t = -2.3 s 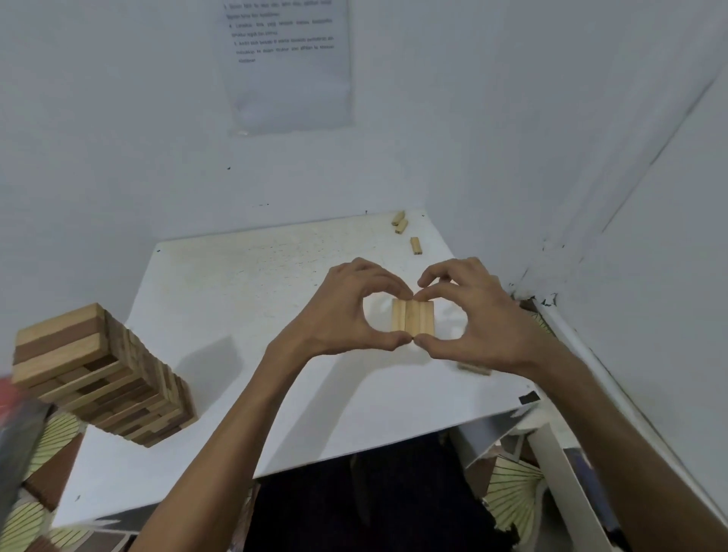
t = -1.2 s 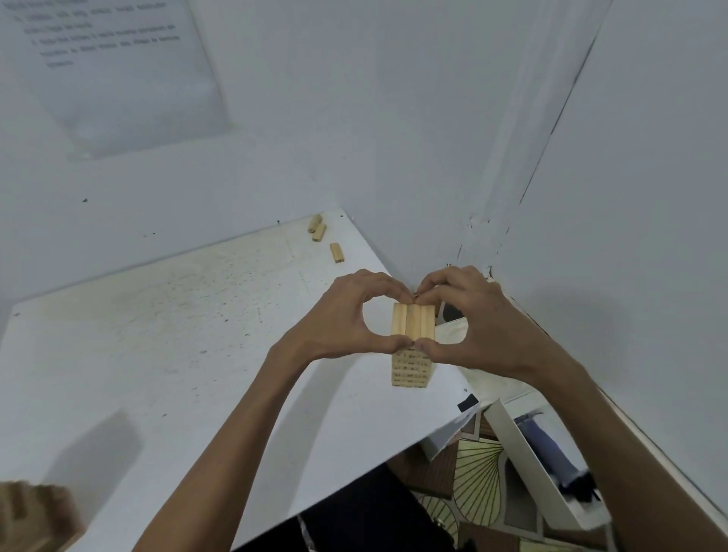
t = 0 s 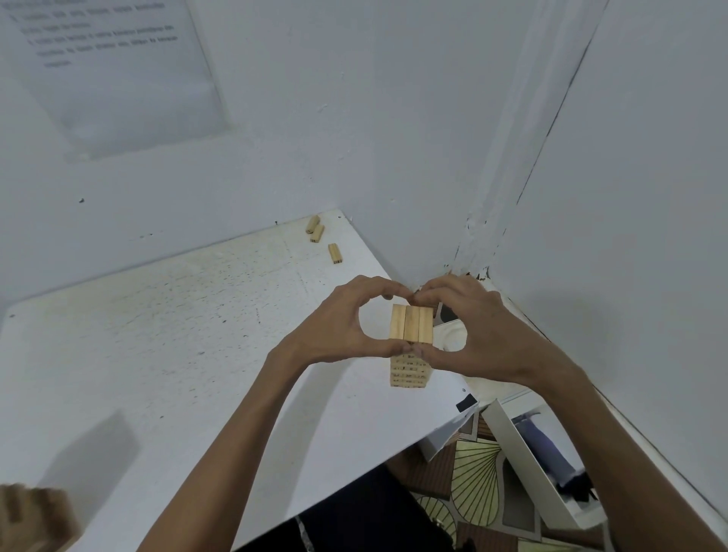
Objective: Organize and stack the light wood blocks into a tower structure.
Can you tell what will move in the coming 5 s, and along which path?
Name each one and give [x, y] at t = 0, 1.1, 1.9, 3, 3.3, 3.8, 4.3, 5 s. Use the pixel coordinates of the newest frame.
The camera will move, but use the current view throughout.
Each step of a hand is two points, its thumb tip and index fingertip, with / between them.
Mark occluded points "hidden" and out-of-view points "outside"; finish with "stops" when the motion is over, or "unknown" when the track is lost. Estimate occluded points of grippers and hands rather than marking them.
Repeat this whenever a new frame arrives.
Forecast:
pair of light wood blocks: [314, 229] [314, 229] [314, 227] [258, 368] [258, 413] [261, 409] [259, 414] [263, 416]
single light wood block: [334, 253] [334, 253] [333, 250] [297, 383] [286, 422] [281, 419] [271, 425] [270, 429]
left hand: [407, 344]/[410, 294] [271, 283]/[268, 276] [321, 239]/[311, 216] [248, 379]/[248, 376] [249, 416]/[244, 421] [255, 420]/[252, 410] [270, 439]/[254, 407] [266, 444]/[254, 402]
right hand: [418, 350]/[416, 300] [285, 289]/[296, 297] [327, 252]/[338, 242] [298, 390]/[289, 378] [290, 428]/[269, 400] [285, 418]/[267, 397] [271, 428]/[257, 384] [268, 442]/[269, 410]

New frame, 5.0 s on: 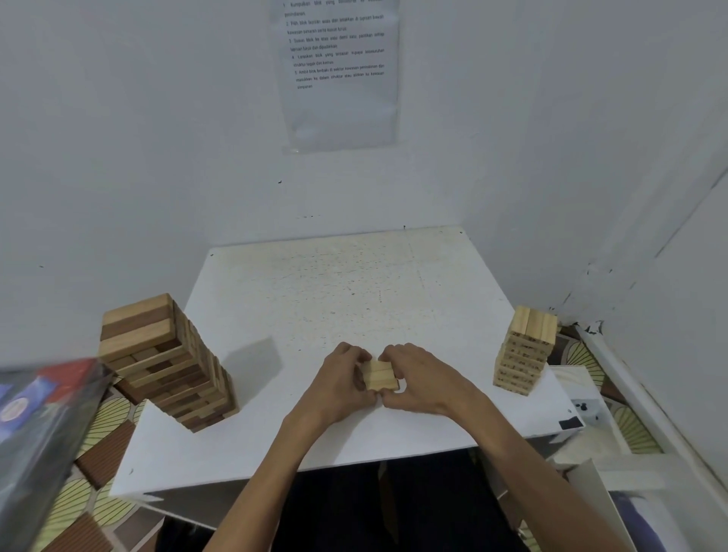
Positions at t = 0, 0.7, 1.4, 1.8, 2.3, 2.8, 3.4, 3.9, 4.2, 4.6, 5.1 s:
pair of light wood blocks: [379, 371] [378, 371] [378, 371] [377, 370] [377, 370] [377, 372] [379, 372] [399, 335] [451, 312] [534, 295] [553, 294]
single light wood block: [382, 385] [381, 386] [379, 385] [380, 384] [379, 384] [379, 384] [382, 385] [400, 349] [445, 329] [517, 320] [535, 322]
left hand: [376, 396]/[371, 360] [370, 395]/[369, 367] [373, 391]/[371, 362] [376, 394]/[367, 355] [375, 393]/[367, 366] [373, 396]/[365, 370] [377, 396]/[370, 366] [391, 357]/[389, 321] [434, 337]/[430, 299] [507, 324]/[504, 287] [521, 324]/[527, 294]
right hand: [381, 392]/[384, 369] [392, 389]/[383, 362] [390, 389]/[383, 361] [391, 392]/[384, 365] [390, 391]/[383, 364] [390, 390]/[384, 364] [390, 395]/[387, 363] [412, 362]/[411, 320] [461, 344]/[460, 299] [531, 338]/[534, 294] [547, 339]/[551, 303]

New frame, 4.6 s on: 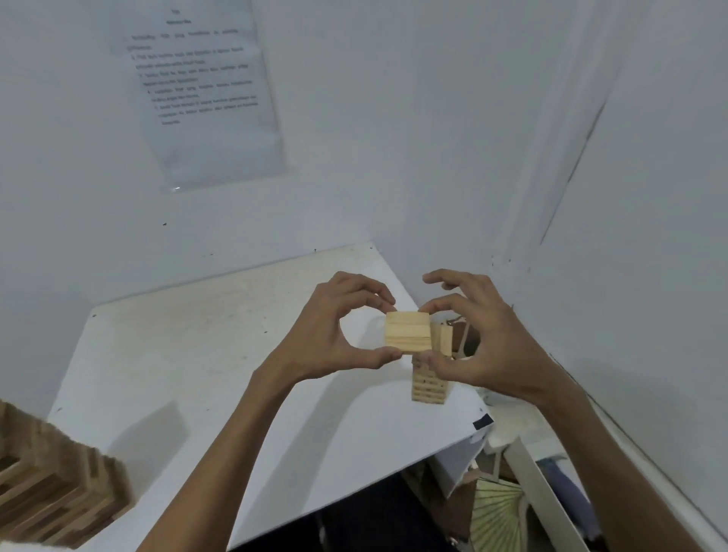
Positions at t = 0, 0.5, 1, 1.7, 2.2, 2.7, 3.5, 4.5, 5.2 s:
pair of light wood blocks: [408, 326] [434, 321] stops
single light wood block: [408, 345] [432, 337] stops
left hand: [399, 351]/[393, 313] [420, 342]/[422, 310] [424, 343]/[426, 311] [423, 346]/[425, 314] [424, 345]/[424, 314] [424, 346]/[423, 314] [417, 352]/[417, 301] [418, 348]/[421, 317] [391, 340]/[392, 302]
right hand: [423, 360]/[421, 315] [443, 353]/[443, 316] [447, 351]/[449, 316] [446, 354]/[449, 320] [445, 354]/[448, 320] [444, 354]/[448, 319] [439, 352]/[450, 303] [444, 352]/[448, 316] [416, 356]/[426, 302]

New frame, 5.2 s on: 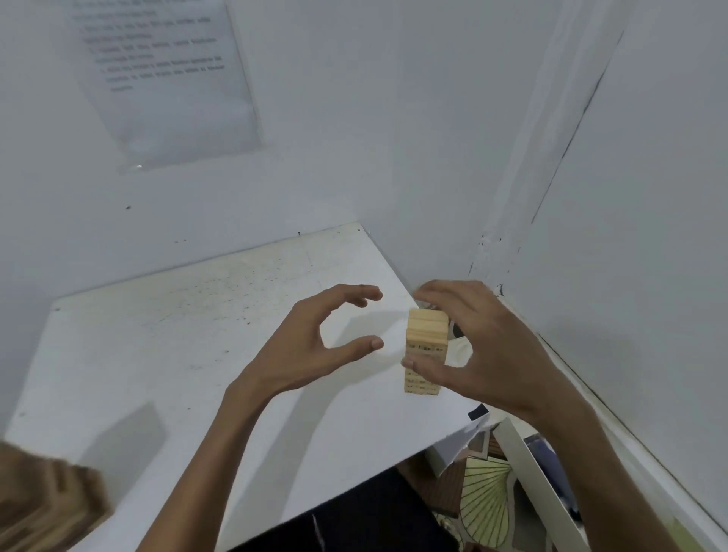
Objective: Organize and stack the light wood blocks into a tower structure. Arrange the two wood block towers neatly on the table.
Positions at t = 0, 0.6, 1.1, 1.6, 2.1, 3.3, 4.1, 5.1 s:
tall dark and light wood block tower: [45, 501] [45, 501] [45, 501] [5, 481] [11, 475] [9, 474] [9, 475] [142, 337]
left hand: [379, 339]/[379, 296] [100, 529]/[96, 451] outside outside outside/[12, 510] outside outside/[12, 499] [160, 406]/[141, 360]
right hand: [408, 357]/[416, 295] [135, 497]/[118, 420] outside/[76, 469] [88, 548]/[72, 465] [83, 540]/[77, 478] [69, 550]/[60, 485] [72, 545]/[69, 478] [165, 404]/[170, 356]

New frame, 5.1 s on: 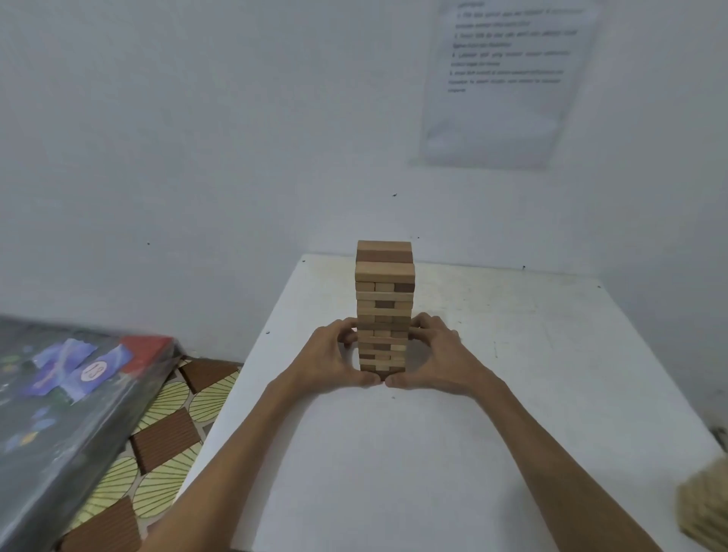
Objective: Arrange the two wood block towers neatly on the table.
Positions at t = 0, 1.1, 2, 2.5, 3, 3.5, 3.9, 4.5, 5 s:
tall dark and light wood block tower: [384, 310] [421, 260] stops
left hand: [378, 379]/[376, 329] [414, 314]/[411, 280] [379, 252]/[420, 258] [384, 255]/[424, 262] [380, 243]/[418, 244] [382, 241]/[421, 244] [375, 248]/[394, 251] [492, 433]/[477, 394] outside/[630, 493]
right hand: [386, 380]/[392, 337] [415, 317]/[424, 287] [461, 256]/[427, 260] [457, 261]/[417, 258] [467, 243]/[428, 239] [460, 245]/[427, 240] [473, 250]/[446, 246] [499, 429]/[499, 397] outside

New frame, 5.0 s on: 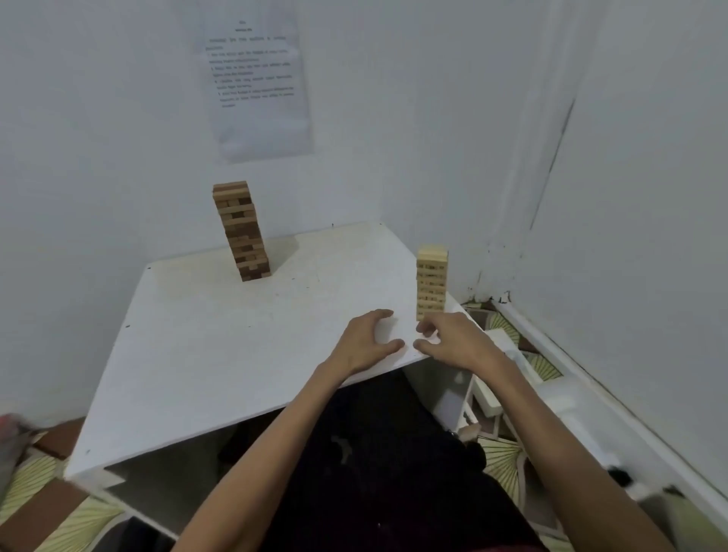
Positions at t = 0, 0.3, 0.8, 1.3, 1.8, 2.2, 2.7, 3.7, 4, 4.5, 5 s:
small light wood block tower: [431, 283] [431, 283] [431, 283] [432, 285] [433, 285] [434, 285] [430, 283] [358, 261] [341, 253] [321, 241] [320, 236]
left hand: [402, 340]/[388, 312] [429, 339]/[401, 294] [429, 330]/[420, 294] [429, 321]/[426, 292] [430, 320]/[427, 291] [429, 319]/[423, 284] [426, 319]/[414, 282] [364, 294]/[349, 262] [346, 286]/[332, 256] [328, 268]/[312, 243] [327, 262]/[310, 238]
right hand: [416, 342]/[420, 329] [442, 335]/[454, 309] [437, 328]/[449, 299] [436, 323]/[442, 305] [436, 320]/[442, 305] [434, 320]/[440, 305] [430, 318]/[435, 304] [367, 291]/[375, 273] [348, 282]/[351, 262] [329, 265]/[327, 254] [327, 259]/[326, 248]

